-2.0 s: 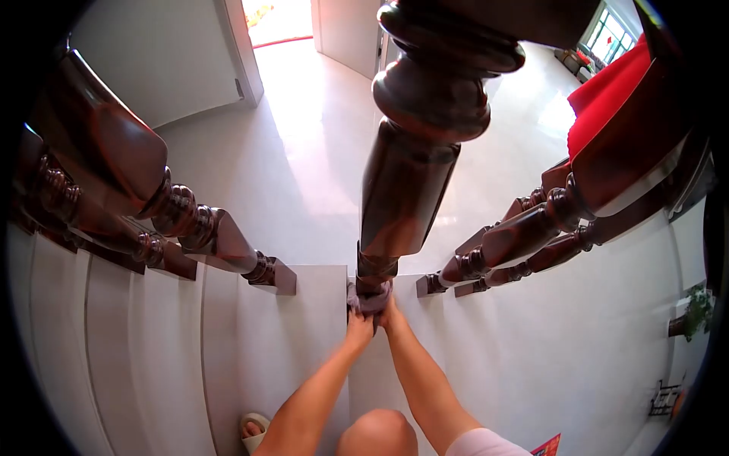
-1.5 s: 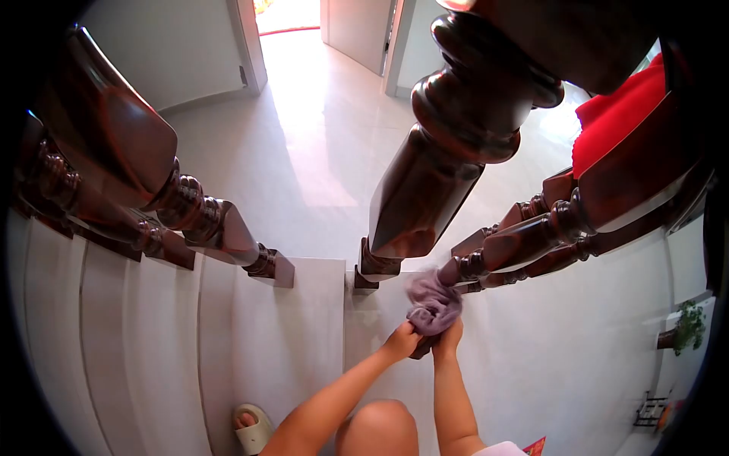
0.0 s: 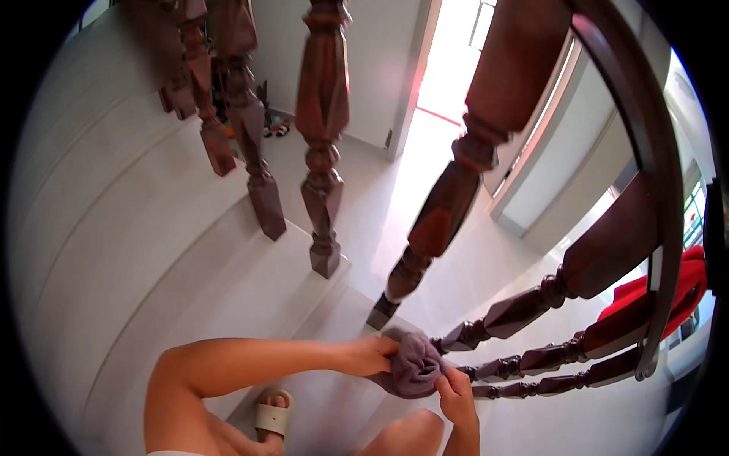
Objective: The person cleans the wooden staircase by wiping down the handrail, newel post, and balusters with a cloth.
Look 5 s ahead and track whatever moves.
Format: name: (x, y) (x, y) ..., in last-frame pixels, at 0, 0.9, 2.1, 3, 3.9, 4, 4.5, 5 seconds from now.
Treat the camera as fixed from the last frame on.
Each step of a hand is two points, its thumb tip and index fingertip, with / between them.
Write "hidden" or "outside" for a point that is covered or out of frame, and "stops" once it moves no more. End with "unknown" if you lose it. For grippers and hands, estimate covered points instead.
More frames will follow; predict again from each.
purple cleaning cloth: (411, 365) outside (309, 51) (326, 39) (320, 122) (325, 124) (328, 152) (320, 191)
left hand: (393, 369)/(407, 364) outside (323, 74)/(306, 56) (341, 84)/(323, 50) (335, 165)/(325, 141) (330, 168)/(322, 144) (333, 175)/(321, 155) (317, 224)/(313, 206)
right hand: (438, 372)/(430, 366) outside (314, 11)/(326, 20) outside (304, 100)/(346, 87) (290, 116)/(346, 85) (350, 117)/(358, 119) (302, 189)/(338, 161)

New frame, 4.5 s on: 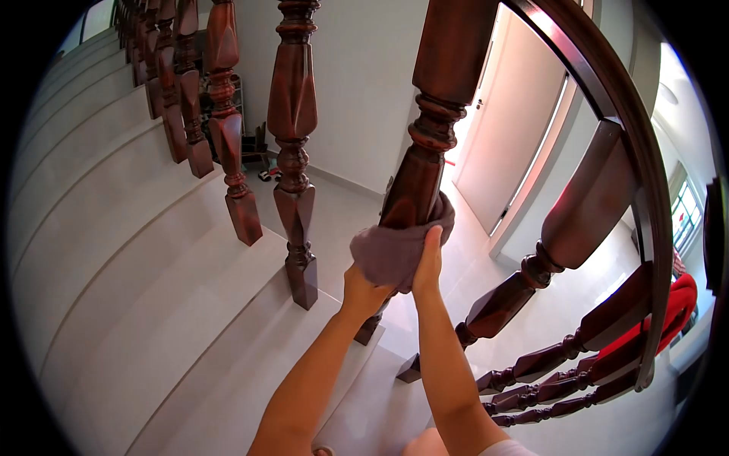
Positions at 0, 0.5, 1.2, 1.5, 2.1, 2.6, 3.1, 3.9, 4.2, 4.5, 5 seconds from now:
purple cleaning cloth: (395, 251) (382, 283) (367, 302) (360, 315) (361, 335) (379, 298) (553, 65) outside hidden hidden outside
left hand: (401, 274)/(383, 249) (378, 312)/(368, 292) (377, 324)/(376, 303) (374, 333)/(374, 306) (355, 342)/(356, 322) (378, 320)/(372, 284) outside/(417, 1) unknown
right hand: (425, 224)/(419, 215) (371, 286)/(403, 257) (358, 293)/(399, 269) (357, 314)/(371, 296) (361, 341)/(374, 327) (387, 308)/(385, 302) (588, 111)/(563, 132) unknown

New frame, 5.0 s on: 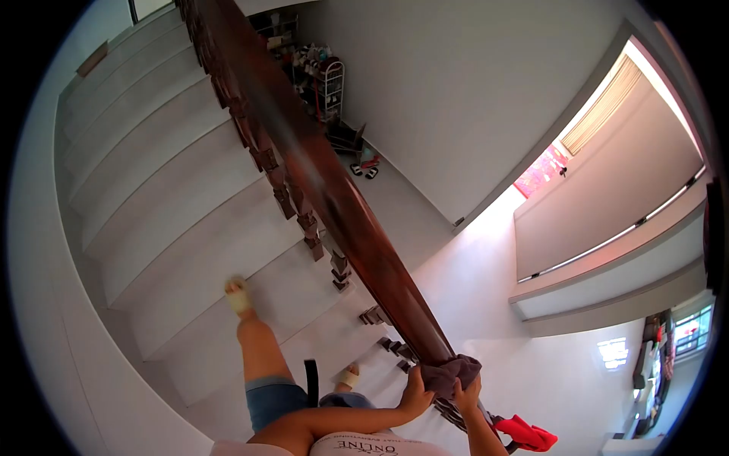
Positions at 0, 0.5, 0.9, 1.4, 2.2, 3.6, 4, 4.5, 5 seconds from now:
purple cleaning cloth: (448, 375) (325, 207) (227, 44) outside (258, 108) (396, 302) (406, 313) (405, 298) (405, 342)
left hand: (434, 387)/(421, 363) (311, 218)/(288, 202) (211, 40)/(212, 35) outside (252, 127)/(242, 107) (375, 308)/(375, 282) (393, 326)/(412, 315) (389, 321)/(412, 317) (385, 322)/(406, 311)
right hand: (454, 378)/(462, 365) (337, 200)/(356, 179) (237, 31)/(252, 32) outside (267, 101)/(292, 88) (386, 309)/(424, 280) (390, 311)/(418, 300) (373, 299)/(397, 290) (405, 345)/(430, 353)

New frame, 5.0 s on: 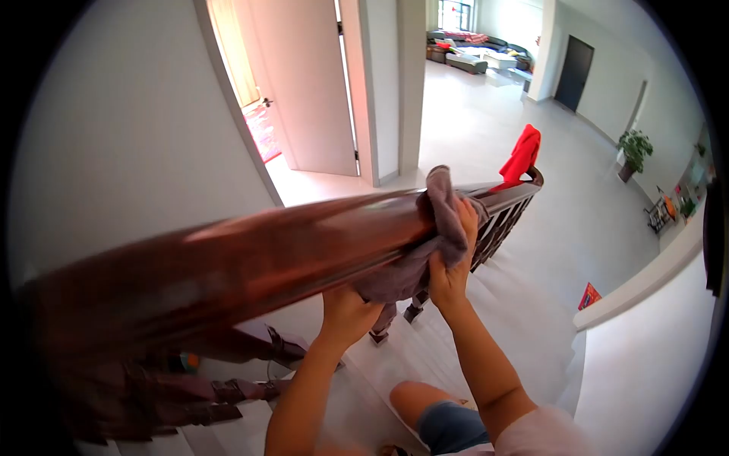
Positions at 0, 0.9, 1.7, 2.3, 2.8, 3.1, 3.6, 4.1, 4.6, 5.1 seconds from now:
purple cleaning cloth: (427, 251) (382, 281) (380, 295) (384, 310) (383, 310) (379, 310) (380, 306) (369, 315) (455, 267) (434, 277)
left hand: (389, 289)/(374, 251) (384, 282)/(373, 258) (376, 305)/(358, 288) (381, 314)/(361, 300) (386, 303)/(367, 286) (379, 320)/(363, 300) (380, 304)/(357, 293) (355, 308)/(345, 300) (447, 283)/(428, 267) (423, 286)/(417, 271)
right hand: (434, 248)/(448, 207) (398, 262)/(379, 243) (394, 291)/(382, 268) (389, 306)/(382, 300) (376, 307)/(368, 281) (381, 310)/(390, 275) (384, 301)/(377, 267) (364, 329)/(369, 314) (469, 258)/(474, 243) (432, 283)/(427, 276)

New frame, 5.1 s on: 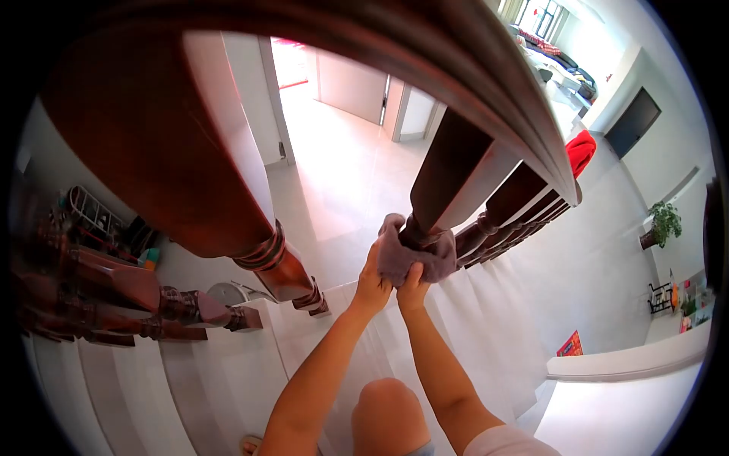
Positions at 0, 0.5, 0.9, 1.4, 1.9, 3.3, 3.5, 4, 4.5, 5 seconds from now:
purple cleaning cloth: (412, 255) (381, 285) (382, 290) (391, 294) (364, 318) (317, 292) (316, 298) (325, 313) (319, 313) (302, 333)
left hand: (391, 263)/(389, 235) (372, 297)/(373, 288) (381, 305)/(376, 288) (379, 302)/(374, 288) (360, 328)/(357, 318) (303, 317)/(296, 304) (308, 316)/(305, 307) (312, 320)/(317, 316) (321, 329)/(320, 316) (286, 355)/(290, 342)
right hand: (407, 262)/(405, 251) (374, 282)/(381, 275) (373, 290)/(387, 270) (374, 295)/(381, 288) (370, 305)/(365, 304) (327, 299)/(329, 287) (327, 290)/(320, 290) (331, 299)/(328, 299) (327, 296)/(316, 302) (326, 308)/(302, 306)

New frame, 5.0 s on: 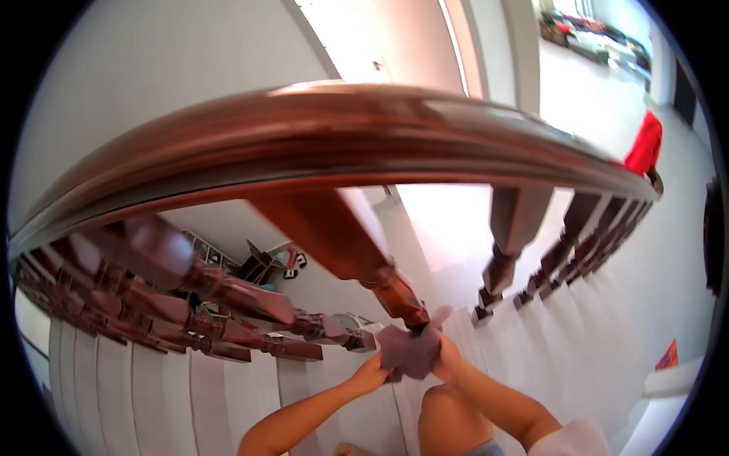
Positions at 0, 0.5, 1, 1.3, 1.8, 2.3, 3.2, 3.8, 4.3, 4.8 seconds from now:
purple cleaning cloth: (410, 348) (126, 269) (211, 265) (195, 271) (266, 300) (235, 295) (239, 304) (292, 310) (337, 333) (341, 332)
left hand: (394, 366)/(399, 356) (113, 291)/(108, 262) (221, 281)/(209, 260) (222, 291)/(216, 270) (298, 327)/(297, 312) (233, 312)/(235, 291) (282, 329)/(282, 299) (296, 327)/(297, 309) (331, 350)/(317, 323) (347, 344)/(337, 324)
right hand: (432, 327)/(411, 326) (134, 258)/(137, 231) (187, 313)/(175, 286) (155, 279)/(171, 262) (215, 311)/(232, 310) (201, 264)/(217, 250) (218, 313)/(189, 290) (286, 313)/(296, 278) (349, 316)/(349, 306) (330, 333)/(329, 324)

